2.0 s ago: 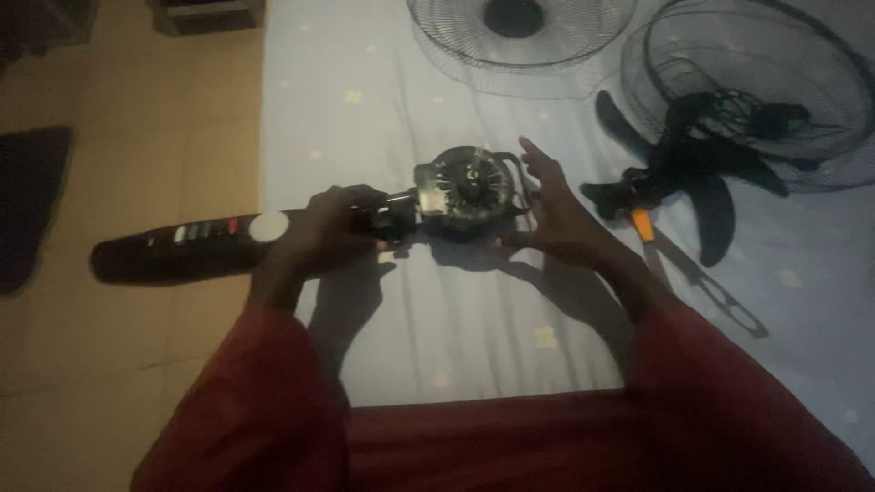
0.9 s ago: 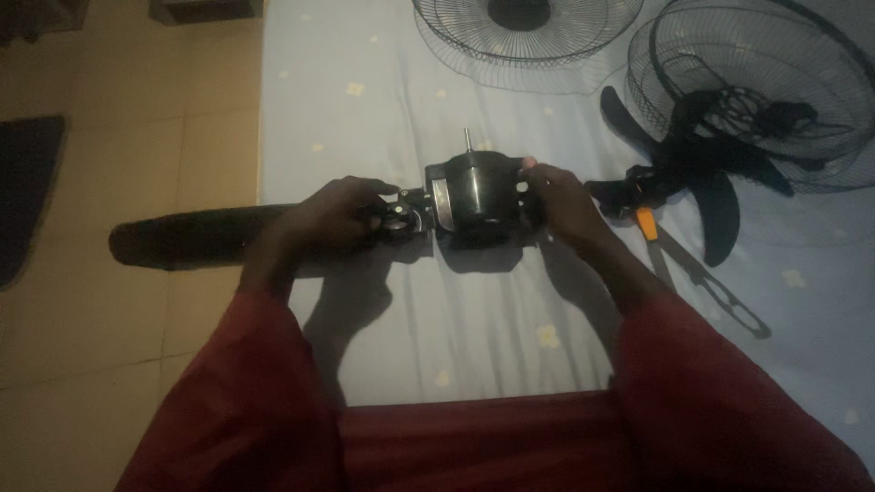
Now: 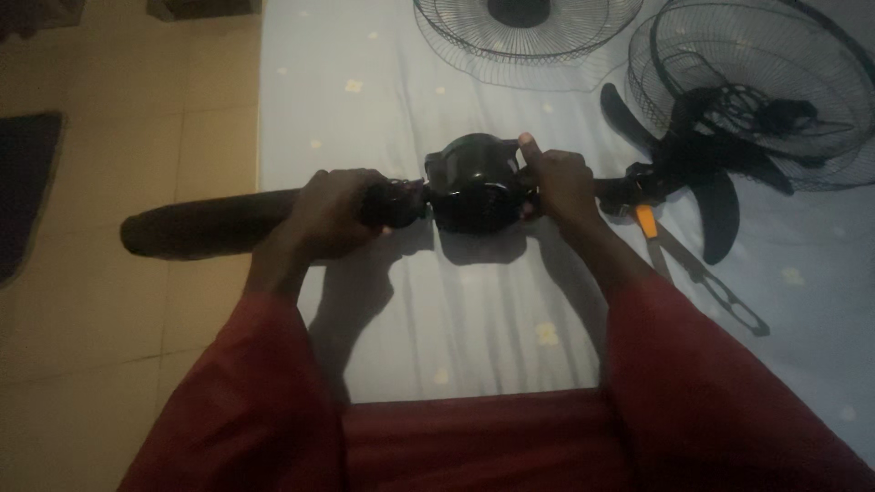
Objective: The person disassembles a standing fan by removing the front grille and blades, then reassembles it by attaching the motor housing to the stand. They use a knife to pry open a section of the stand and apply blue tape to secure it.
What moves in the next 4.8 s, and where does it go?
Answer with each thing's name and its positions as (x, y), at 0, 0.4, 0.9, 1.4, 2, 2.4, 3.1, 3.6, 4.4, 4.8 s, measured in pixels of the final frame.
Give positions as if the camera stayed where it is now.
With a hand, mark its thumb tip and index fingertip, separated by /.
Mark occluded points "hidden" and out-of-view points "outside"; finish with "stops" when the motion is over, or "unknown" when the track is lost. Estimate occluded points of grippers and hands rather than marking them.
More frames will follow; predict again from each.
black fan column with motor: (332, 213) (333, 201) (328, 219) (338, 232) (354, 237) (356, 227) (429, 204) (455, 213) (460, 144) (448, 140)
left hand: (385, 230)/(389, 198) (399, 208)/(396, 195) (426, 215)/(414, 192) (430, 235)/(429, 216) (409, 228)/(399, 177) (335, 239)/(326, 219) (443, 223)/(409, 205) (416, 216)/(430, 224) (444, 193)/(481, 189) (475, 189)/(446, 189)
right hand: (527, 137)/(522, 179) (543, 135)/(530, 146) (550, 170)/(546, 154) (544, 207)/(547, 157) (552, 179)/(556, 190) (541, 168)/(545, 158) (464, 178)/(469, 163) (467, 170)/(461, 175) (496, 76)/(428, 81) (459, 77)/(433, 99)

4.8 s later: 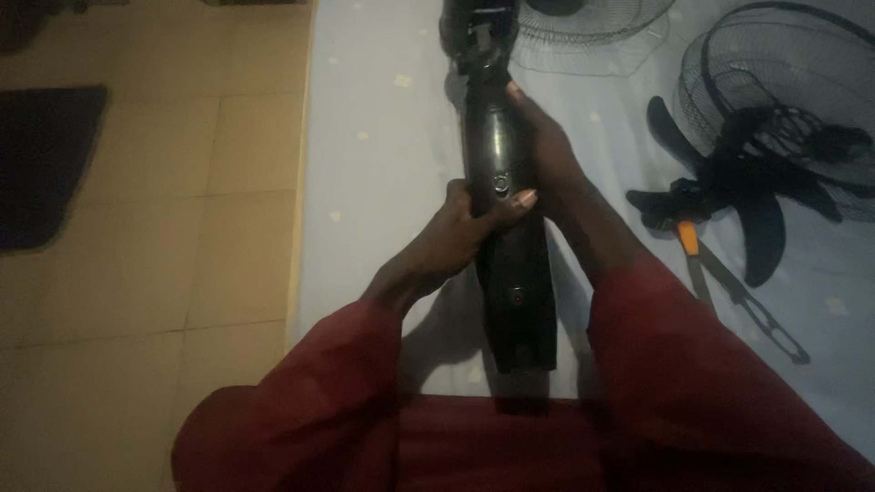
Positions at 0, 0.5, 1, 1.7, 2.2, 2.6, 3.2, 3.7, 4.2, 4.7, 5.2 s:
black fan column with motor: (496, 144) (490, 155) (497, 165) (492, 169) (487, 165) (493, 168) stops
orange-handled knife: (692, 256) (692, 256) (692, 256) (692, 256) (687, 244) (726, 241) (613, 182) (581, 183) (575, 175) (542, 178) (559, 250)
left hand: (527, 196)/(486, 193) (497, 193)/(469, 193) (474, 193)/(476, 200) (511, 220)/(490, 201) (507, 217)/(488, 198) (512, 219)/(486, 198) (513, 221)/(486, 201) (510, 224)/(485, 199) (509, 219)/(487, 199) (512, 220)/(491, 196) (506, 224)/(485, 202)
right hand: (513, 81)/(482, 101) (501, 112)/(477, 124) (518, 128)/(493, 131) (520, 168)/(523, 141) (663, 237)/(684, 236) (708, 233)/(745, 214) (597, 172)/(604, 166) (570, 179)/(579, 154) (559, 170)/(571, 158) (526, 170)/(532, 168) (531, 228)/(512, 216)

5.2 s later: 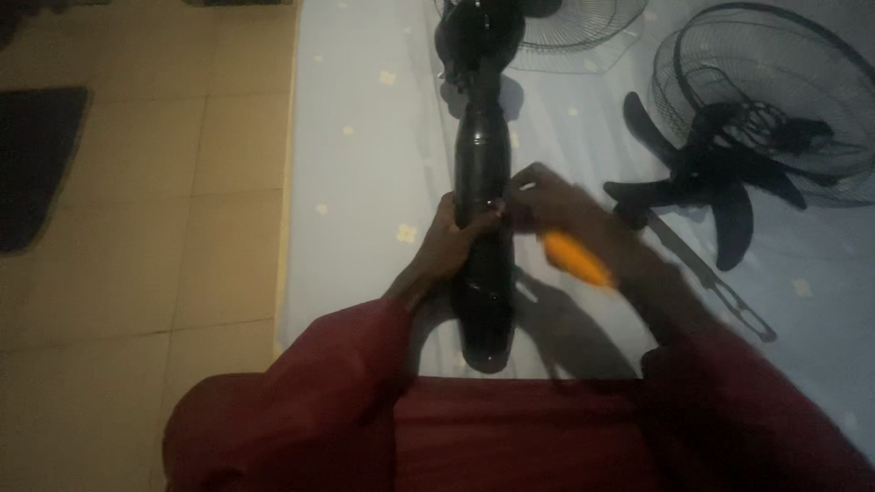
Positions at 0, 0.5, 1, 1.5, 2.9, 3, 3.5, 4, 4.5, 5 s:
orange-handled knife: (544, 239) (576, 195) (564, 201) (550, 199) (595, 220) stops
metal knife with cut-out handle: (712, 280) (712, 280) (712, 280) (712, 280) (712, 280) (712, 280) (718, 282) (686, 223) (610, 127) hidden
right hand: (517, 220)/(499, 209) (538, 193)/(551, 181) (523, 199)/(537, 190) (520, 195)/(522, 191) (653, 230)/(673, 218) (659, 242)/(703, 218) (709, 271)/(740, 276) (662, 187)/(651, 194) (576, 165)/(578, 153) (594, 180)/(625, 161)

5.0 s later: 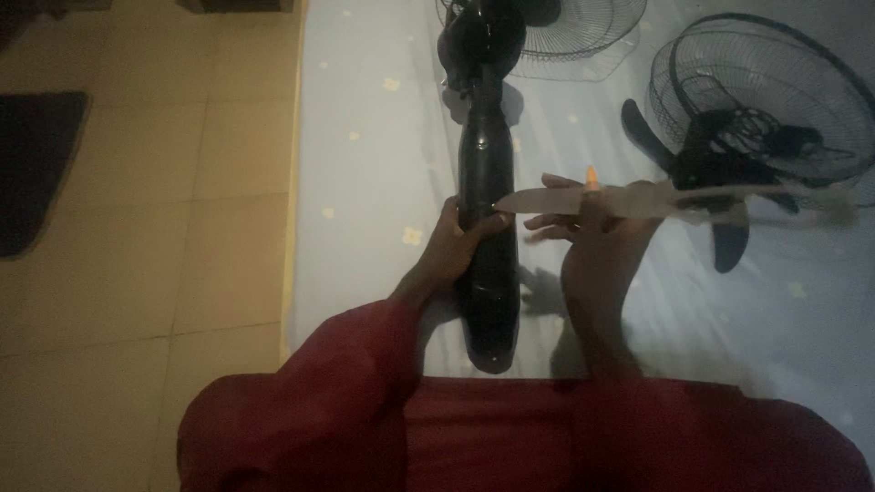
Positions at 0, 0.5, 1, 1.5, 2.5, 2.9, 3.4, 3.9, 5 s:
metal knife with cut-out handle: hidden (607, 264) (605, 255) (611, 253) (645, 182) (619, 235) (619, 233) (615, 220) (637, 230)
right hand: (599, 186)/(629, 168) (548, 207)/(553, 189) (550, 200)/(540, 197) (530, 194)/(519, 186) (570, 160)/(560, 156) (544, 196)/(548, 190) (542, 198)/(543, 190) (527, 197)/(516, 187) (546, 193)/(548, 186)

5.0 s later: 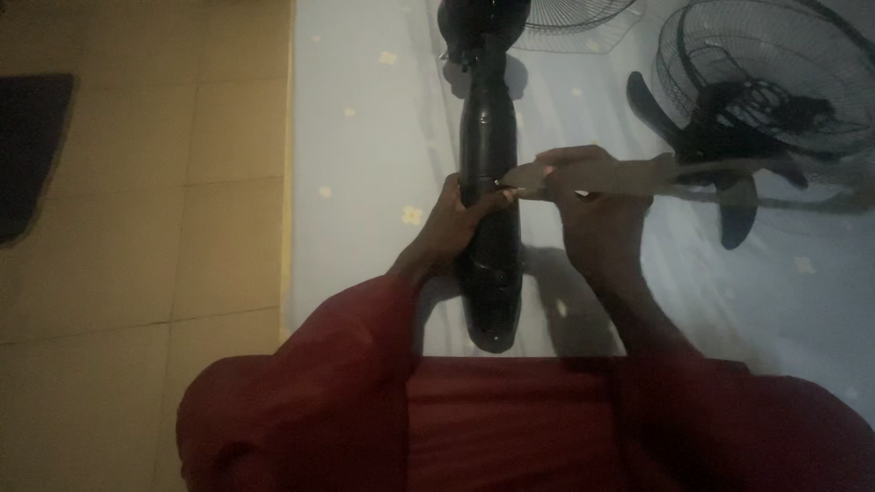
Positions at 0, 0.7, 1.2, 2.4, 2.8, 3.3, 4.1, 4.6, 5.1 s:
metal knife with cut-out handle: (656, 178) (637, 181) (630, 184) (647, 189) (634, 187) (642, 166) (659, 171) (628, 190) (625, 181)
left hand: (507, 195)/(480, 178) (506, 192)/(480, 177) (504, 194)/(475, 176) (508, 193)/(479, 177) (506, 195)/(476, 176) (509, 196)/(495, 187) (500, 190)/(481, 178) (496, 190)/(475, 174) (497, 192)/(483, 178)
right hand: (548, 170)/(550, 162) (539, 175)/(547, 165) (528, 176)/(516, 163) (545, 177)/(546, 170) (537, 178)/(533, 167) (524, 191)/(509, 188) (533, 174)/(544, 154) (521, 180)/(510, 178) (515, 181)/(507, 182)

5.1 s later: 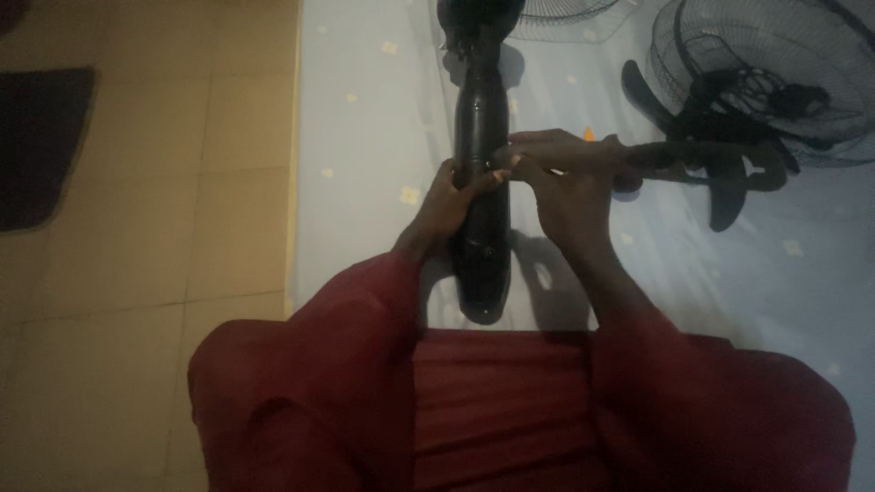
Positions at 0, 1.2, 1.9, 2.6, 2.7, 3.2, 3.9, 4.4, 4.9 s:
metal knife with cut-out handle: (622, 159) (641, 166) (626, 167) (618, 169) (614, 184) (664, 132) (628, 171) (610, 165) (628, 106)
right hand: (515, 161)/(508, 162) (536, 156)/(529, 153) (528, 163)/(527, 150) (513, 179)/(506, 175) (520, 187)/(510, 181) (557, 144)/(559, 143) (529, 160)/(542, 157) (511, 160)/(504, 155) (533, 146)/(525, 131)

